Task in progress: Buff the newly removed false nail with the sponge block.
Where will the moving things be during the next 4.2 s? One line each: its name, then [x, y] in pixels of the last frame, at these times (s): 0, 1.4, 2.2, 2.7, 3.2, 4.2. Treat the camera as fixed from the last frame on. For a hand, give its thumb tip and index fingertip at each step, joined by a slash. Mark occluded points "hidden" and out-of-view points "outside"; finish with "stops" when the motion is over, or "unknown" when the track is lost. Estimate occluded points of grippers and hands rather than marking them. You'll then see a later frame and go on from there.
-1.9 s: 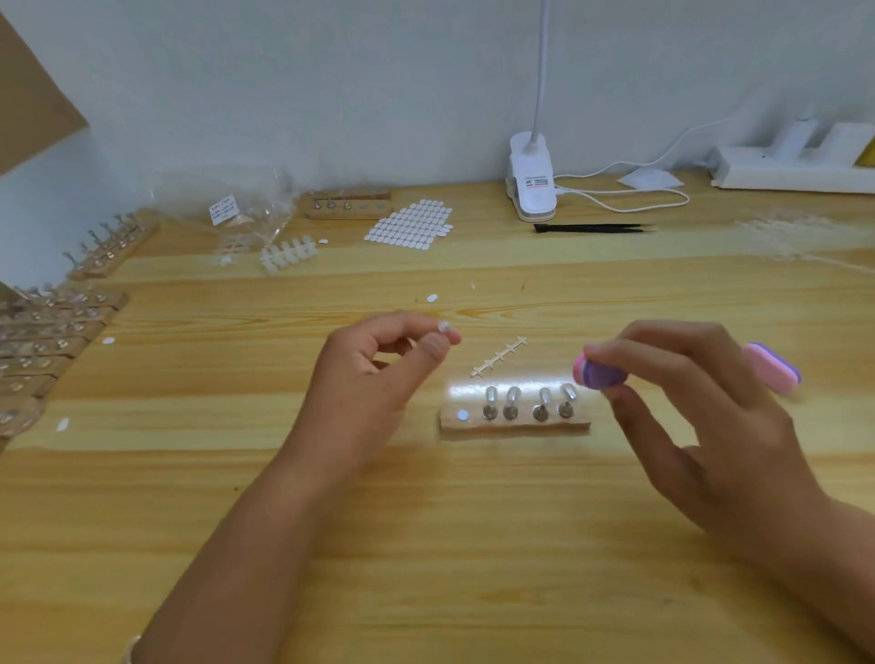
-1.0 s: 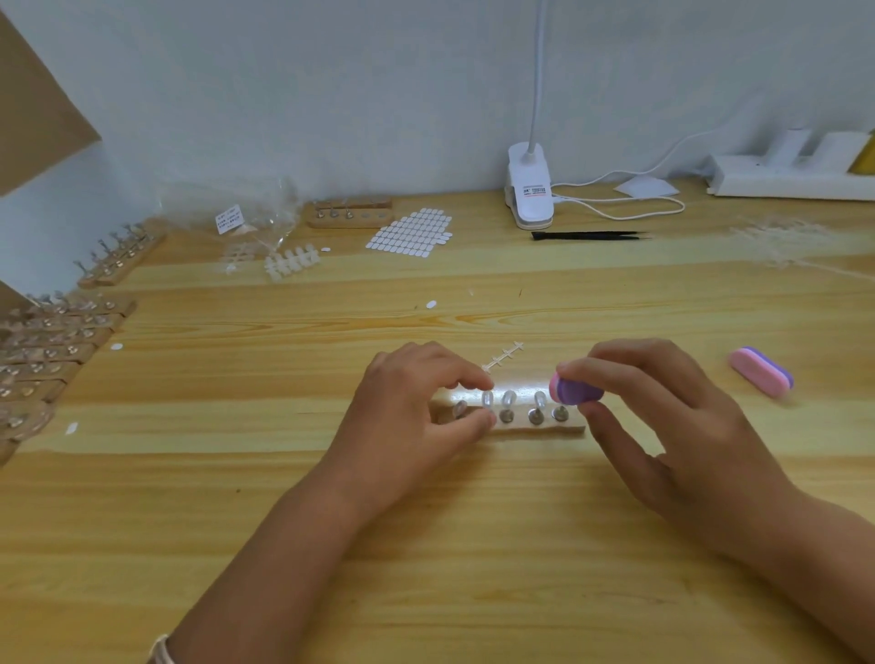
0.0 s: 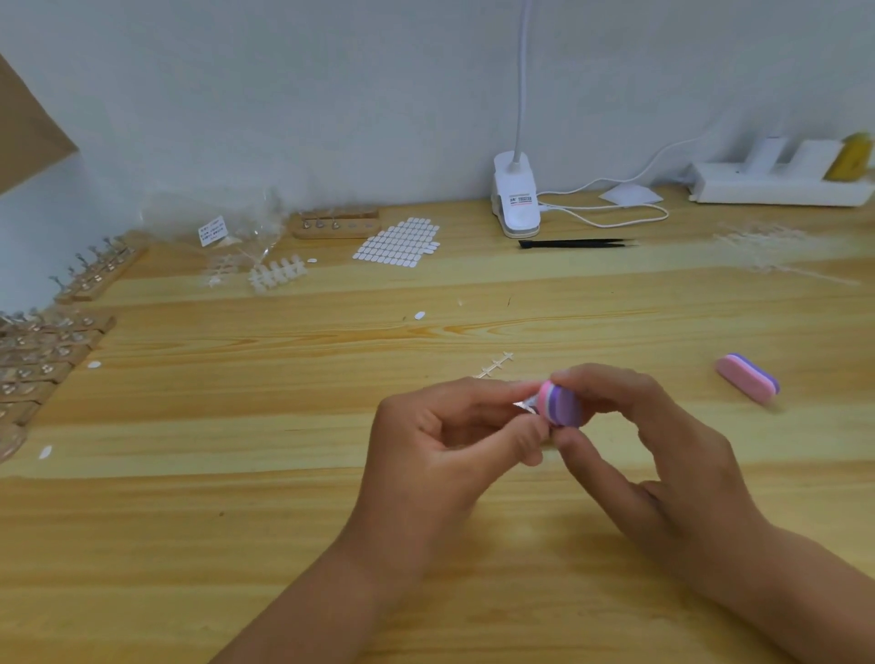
pink and purple sponge block: [559, 404] [636, 414] [560, 408] [569, 384] [553, 409] [532, 422]
false nail on metal stand: [530, 405] [560, 419] [550, 433] [540, 424] [533, 434] hidden
left hand: [545, 420]/[552, 381] [574, 452]/[567, 382] [569, 441]/[562, 385] [557, 451]/[545, 410] [553, 450]/[548, 409] [550, 447]/[552, 396]
right hand: [562, 430]/[562, 373] [571, 414]/[565, 401] [569, 416]/[554, 381] [587, 390]/[572, 354] [581, 402]/[553, 374] [562, 410]/[534, 382]

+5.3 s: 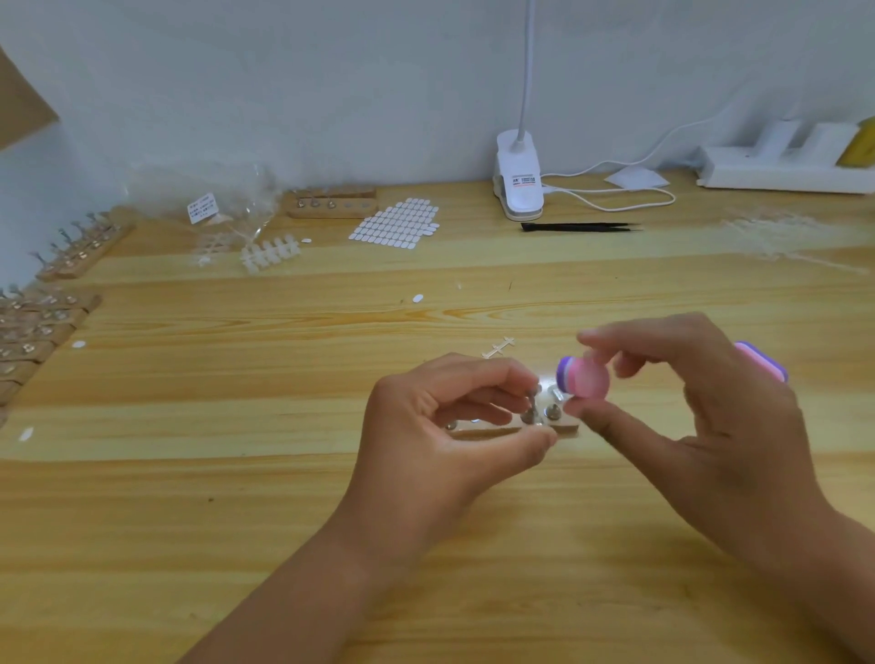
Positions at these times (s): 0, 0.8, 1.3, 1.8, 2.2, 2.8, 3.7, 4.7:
pink and purple sponge block: [582, 376] [557, 398] [562, 408] [585, 379] [562, 406] [565, 394] [573, 388] [582, 373]
false nail on metal stand: [533, 407] [544, 422] [547, 415] [551, 407] [550, 411] [547, 418] [559, 415] [549, 394]
left hand: [557, 438]/[554, 386] [561, 445]/[563, 390] [564, 442]/[557, 383] [566, 439]/[560, 363] [572, 439]/[566, 367] [570, 427]/[568, 366] [581, 429]/[575, 373] [569, 415]/[565, 366]
right hand: [577, 399]/[584, 348] [573, 393]/[566, 349] [578, 397]/[573, 362] [592, 379]/[600, 352] [581, 396]/[577, 377] [581, 389]/[586, 366] [584, 380]/[588, 358] [587, 374]/[595, 347]

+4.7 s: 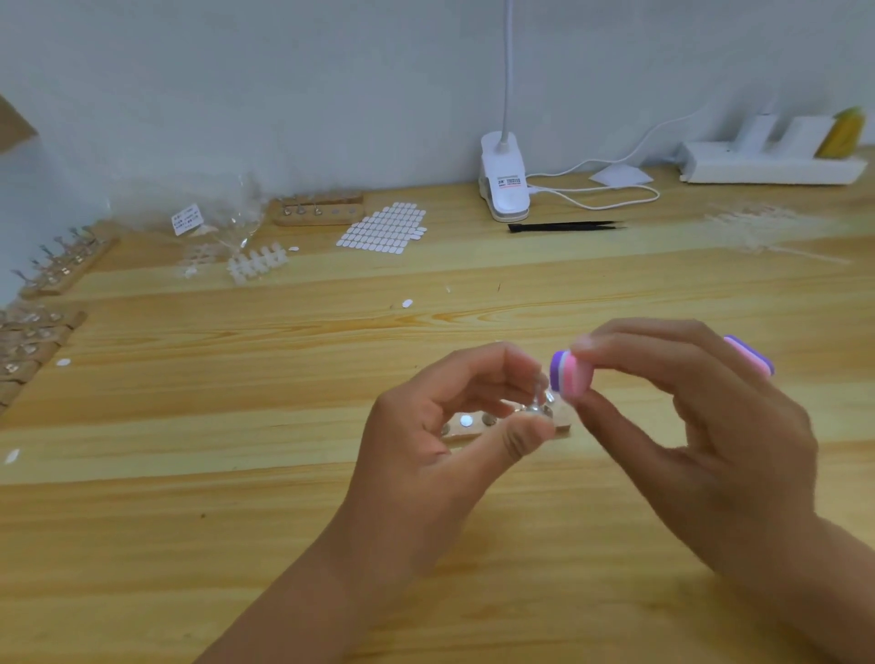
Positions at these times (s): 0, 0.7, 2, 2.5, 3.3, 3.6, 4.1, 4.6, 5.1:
pink and purple sponge block: [570, 374] [562, 386] [565, 373] [554, 390] [588, 367] [585, 367] [543, 420] [569, 379] [556, 401]
false nail on metal stand: [537, 397] [538, 405] [541, 401] [537, 391] [530, 376] [531, 384] stops
left hand: [558, 417]/[552, 368] [563, 426]/[558, 378] [543, 420]/[545, 375] [546, 417]/[548, 377] [529, 399]/[537, 356] [509, 390]/[536, 381] [526, 394]/[536, 407] [518, 400]/[522, 427] [533, 406]/[544, 435]
right hand: [576, 375]/[582, 349] [573, 380]/[572, 361] [579, 376]/[574, 347] [571, 386]/[566, 364] [600, 375]/[604, 342] [599, 369]/[596, 339] [572, 399]/[539, 396] [588, 372]/[569, 354] [584, 386]/[553, 382]

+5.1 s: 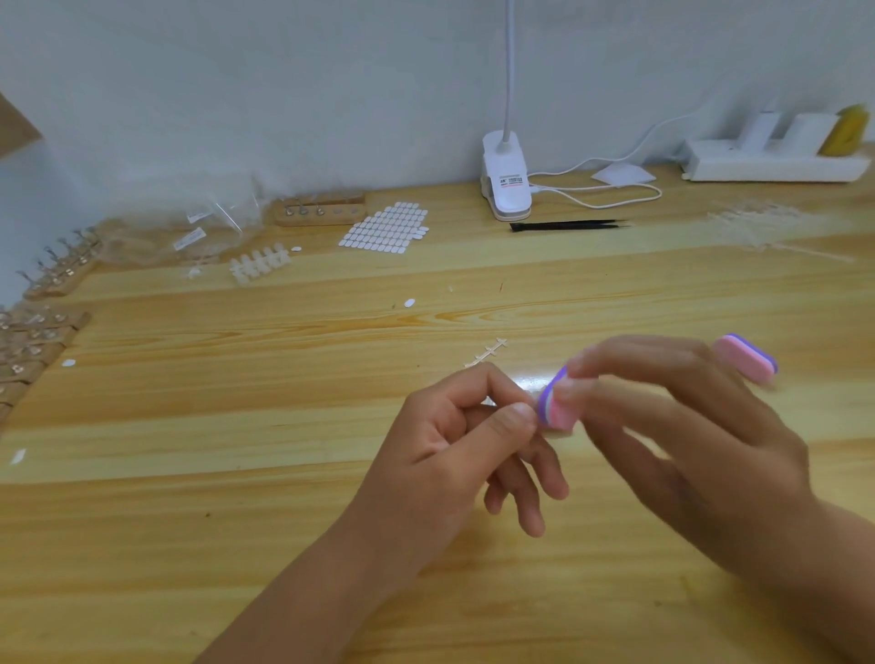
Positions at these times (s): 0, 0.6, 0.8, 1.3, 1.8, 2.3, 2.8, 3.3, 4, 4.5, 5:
pink and purple sponge block: [559, 400] [553, 410] [544, 415] [567, 379] [547, 418] [580, 370] [562, 395] [567, 396] [537, 439] [586, 362] [591, 350]
false nail on metal stand: [533, 390] [533, 387] [530, 388] [524, 385] [532, 394] [540, 403] [535, 398] [529, 392] [532, 400] [533, 401] [435, 328]
left hand: [536, 405]/[547, 434] [534, 397]/[540, 425] [531, 398]/[537, 425] [517, 394]/[521, 419] [536, 408]/[543, 440] [521, 407]/[545, 438] [531, 396]/[543, 437] [522, 395]/[535, 447] [532, 404]/[543, 464] [521, 395]/[530, 446] [438, 340]/[470, 375]
right hand: [587, 385]/[556, 381] [595, 391]/[558, 370] [580, 394]/[554, 372] [600, 367]/[570, 350] [570, 397]/[552, 387] [597, 365]/[574, 356] [596, 377]/[565, 370] [592, 373]/[567, 361] [576, 409]/[528, 395] [612, 357]/[586, 335] [612, 345]/[592, 323]

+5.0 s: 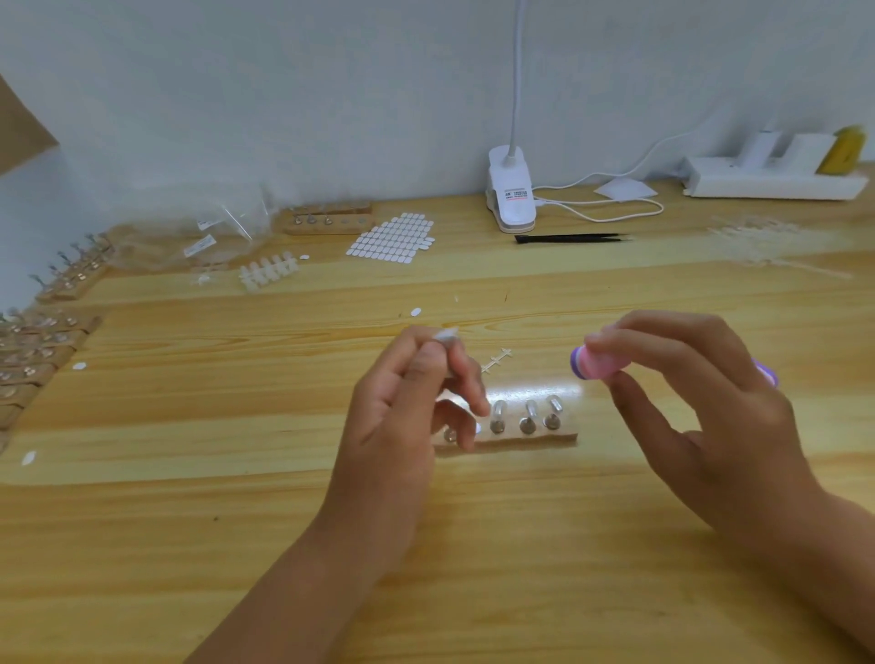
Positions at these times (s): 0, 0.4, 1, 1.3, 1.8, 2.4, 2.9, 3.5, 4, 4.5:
pink and purple sponge block: [596, 361] [585, 373] [566, 403] [590, 369] [571, 395] [569, 395] [565, 399] [555, 406] stops
false nail on metal stand: [446, 338] [486, 373] [535, 402] [502, 376] [483, 415] [474, 411] [474, 410] [477, 409] [477, 410] hidden
left hand: [448, 350]/[479, 385] [495, 370]/[506, 377] [553, 409]/[551, 376] [510, 387]/[514, 384] [486, 421]/[496, 420] [474, 425]/[491, 398] [481, 422]/[483, 406] [484, 417]/[484, 415] [492, 415]/[487, 402] [483, 408]/[469, 418]
right hand: [617, 357]/[597, 336] [605, 372]/[580, 351] [579, 396]/[562, 393] [603, 364]/[586, 355] [592, 389]/[572, 375] [588, 393]/[570, 377] [585, 396]/[568, 381] [572, 400]/[557, 385] [575, 403]/[562, 389] [573, 406]/[556, 397]

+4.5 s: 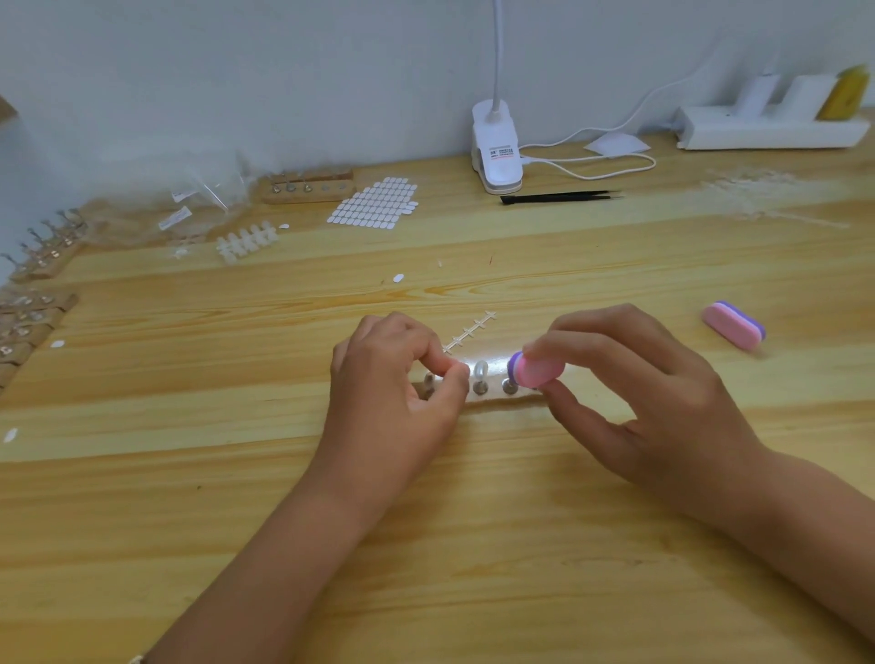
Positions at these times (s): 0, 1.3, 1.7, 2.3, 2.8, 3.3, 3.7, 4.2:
pink and purple sponge block: [535, 368] [556, 354] [539, 368] [557, 345] [539, 352] [512, 398] [535, 367] [535, 376]
false nail on metal stand: [480, 378] [502, 363] [508, 373] [517, 387] [515, 396] [514, 396] [514, 397] hidden
left hand: [463, 369]/[448, 380] [504, 371]/[502, 321] [533, 375]/[539, 322] [535, 411]/[519, 355] [527, 413]/[524, 373] [524, 417]/[523, 388] [524, 416]/[523, 378] [528, 399]/[529, 348]
right hand: [553, 363]/[536, 355] [563, 360]/[554, 334] [550, 374]/[546, 336] [562, 360]/[561, 328] [565, 354]/[540, 326] [547, 377]/[514, 362] [562, 358]/[533, 344] [551, 367]/[534, 345]

